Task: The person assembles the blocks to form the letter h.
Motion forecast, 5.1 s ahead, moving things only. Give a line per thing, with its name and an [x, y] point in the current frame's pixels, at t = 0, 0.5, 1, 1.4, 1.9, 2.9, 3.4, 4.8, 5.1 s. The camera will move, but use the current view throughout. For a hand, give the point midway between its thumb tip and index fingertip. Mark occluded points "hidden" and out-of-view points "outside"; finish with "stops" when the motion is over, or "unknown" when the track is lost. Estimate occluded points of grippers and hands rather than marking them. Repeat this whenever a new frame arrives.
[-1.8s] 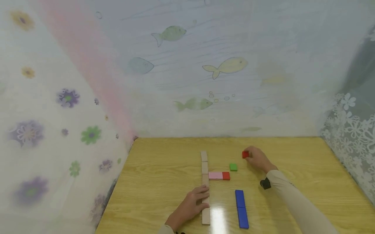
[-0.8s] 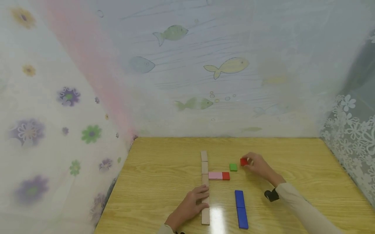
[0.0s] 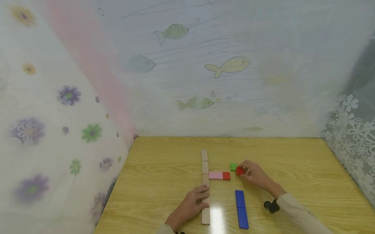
red square block: [240, 171] [238, 174] [235, 175] stops
right hand: [237, 172] [235, 175] [233, 176] [231, 177] [231, 178] [231, 176] [233, 171] [235, 167] [240, 167]

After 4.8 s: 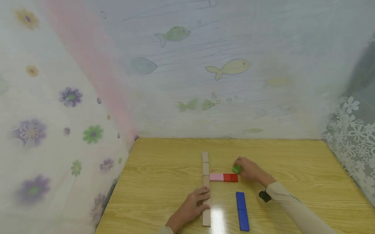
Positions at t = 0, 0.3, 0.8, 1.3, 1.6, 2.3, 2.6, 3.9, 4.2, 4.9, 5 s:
green square block: [237, 169] [240, 169] [243, 169] [247, 168] [246, 172] [241, 180] [238, 183] [236, 185] stops
right hand: [236, 169] [240, 169] [243, 170] [246, 168] [244, 173] [239, 182] [237, 184] [236, 187] [236, 187] [237, 211] [237, 210]

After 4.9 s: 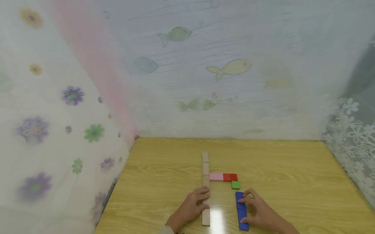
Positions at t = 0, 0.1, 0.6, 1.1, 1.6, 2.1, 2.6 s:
right hand: [237, 210] [236, 210] [234, 207] [234, 212] [229, 211] stops

